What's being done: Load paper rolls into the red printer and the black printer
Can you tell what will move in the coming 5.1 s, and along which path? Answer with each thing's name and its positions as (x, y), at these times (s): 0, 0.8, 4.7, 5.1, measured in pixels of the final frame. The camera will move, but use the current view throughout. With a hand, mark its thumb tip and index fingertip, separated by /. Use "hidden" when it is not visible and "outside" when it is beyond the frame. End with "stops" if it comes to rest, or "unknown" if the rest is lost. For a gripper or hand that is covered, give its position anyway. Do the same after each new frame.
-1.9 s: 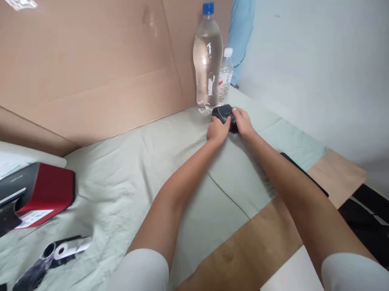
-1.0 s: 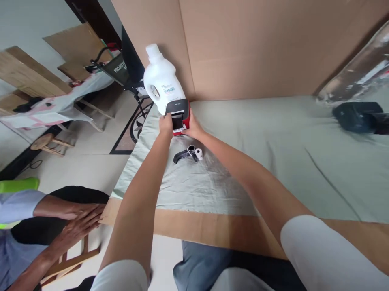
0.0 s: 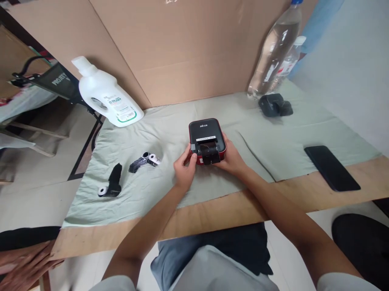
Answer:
left hand: (194, 152)/(192, 142) (192, 149)/(195, 149) (205, 136)/(207, 138) (203, 140)/(206, 141)
right hand: (207, 160)/(213, 131) (210, 161)/(215, 135) (194, 290)/(187, 275) (213, 258)/(217, 267)

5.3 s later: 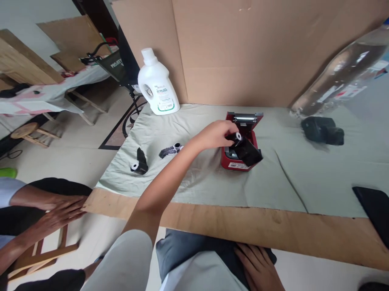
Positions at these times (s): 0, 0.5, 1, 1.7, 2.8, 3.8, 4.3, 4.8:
black paper roll with white core: (139, 167) (139, 167) (139, 167) (137, 166) (246, 136) (242, 145) stops
black paper roll with white core: (236, 138) (154, 129) (159, 128) stops
left hand: (229, 142)/(235, 137) (157, 131)/(152, 127) (162, 131)/(156, 120) (144, 166)/(139, 162) (248, 152)/(245, 145) (256, 165)/(256, 165) (253, 161)/(256, 176) (159, 129)/(157, 122)
right hand: (249, 266)/(234, 254) (251, 262)/(237, 250) (251, 264)/(237, 252) (250, 263)/(239, 256) (249, 133)/(247, 132) (241, 141)/(236, 141) (246, 135)/(245, 140) (264, 112)/(266, 109)

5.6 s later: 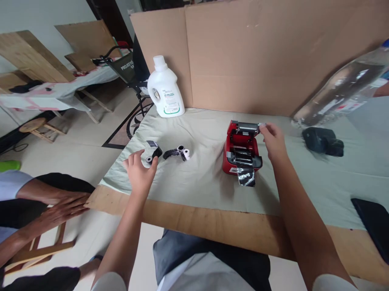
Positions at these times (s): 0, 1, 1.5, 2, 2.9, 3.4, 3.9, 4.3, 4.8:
red printer with black lid: (242, 150) (243, 153) (203, 113) (175, 119) stops
small black printer: (320, 140) (320, 140) (320, 140) (320, 140) (320, 140) (286, 143) (252, 147) (237, 148) (239, 150)
left hand: (158, 157)/(149, 151) (231, 157)/(233, 146) unknown
right hand: (260, 125)/(259, 129) (261, 156)/(256, 144) (203, 130)/(214, 105) (176, 128)/(181, 111) (265, 138)/(266, 134) unknown

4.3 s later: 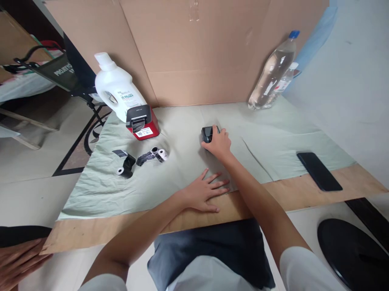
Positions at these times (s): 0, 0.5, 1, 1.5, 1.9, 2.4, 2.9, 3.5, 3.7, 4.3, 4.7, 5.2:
left hand: (221, 213)/(231, 190) (219, 215)/(231, 193) (195, 136)/(193, 133) (203, 136)/(203, 130) (204, 137)/(203, 132) (203, 137)/(203, 132) (204, 137)/(203, 133) (204, 137)/(202, 135) (204, 137)/(202, 135) (204, 137)/(202, 136) stops
right hand: (202, 142)/(213, 126) (217, 127)/(218, 118) (220, 127)/(219, 121) (222, 126)/(222, 119) (224, 127)/(226, 119) (224, 125)/(220, 122) (224, 125)/(219, 123) (223, 125)/(219, 124) stops

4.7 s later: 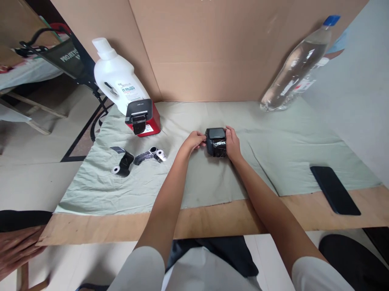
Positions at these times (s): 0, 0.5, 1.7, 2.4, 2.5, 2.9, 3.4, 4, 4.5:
black paper roll with white core: hidden hidden (216, 137) (218, 135) (219, 133) (213, 117) (120, 196) (139, 181) (142, 180)
left hand: (208, 140)/(205, 139) (206, 141)/(207, 140) (202, 132)/(203, 128) (219, 133)/(222, 128) (220, 132)/(224, 127) (213, 124)/(214, 116) (130, 188)/(126, 188) (145, 181)/(139, 173) (126, 172)/(115, 168)

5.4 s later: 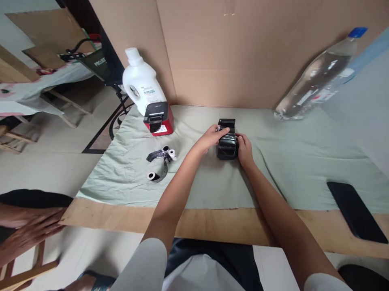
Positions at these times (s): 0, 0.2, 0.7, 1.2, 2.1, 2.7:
black paper roll with white core: (224, 132) (228, 137) (231, 140) (228, 141) (226, 142) hidden
left hand: (230, 128)/(226, 130) (230, 135)/(229, 135) (234, 150)/(230, 138) (233, 159)/(237, 155) (232, 159)/(237, 155) (230, 163)/(237, 160)
right hand: (239, 135)/(234, 135) (237, 134)/(232, 132) (233, 137)/(228, 134) (230, 139)/(226, 136) (232, 128)/(232, 123) (232, 141)/(227, 136)

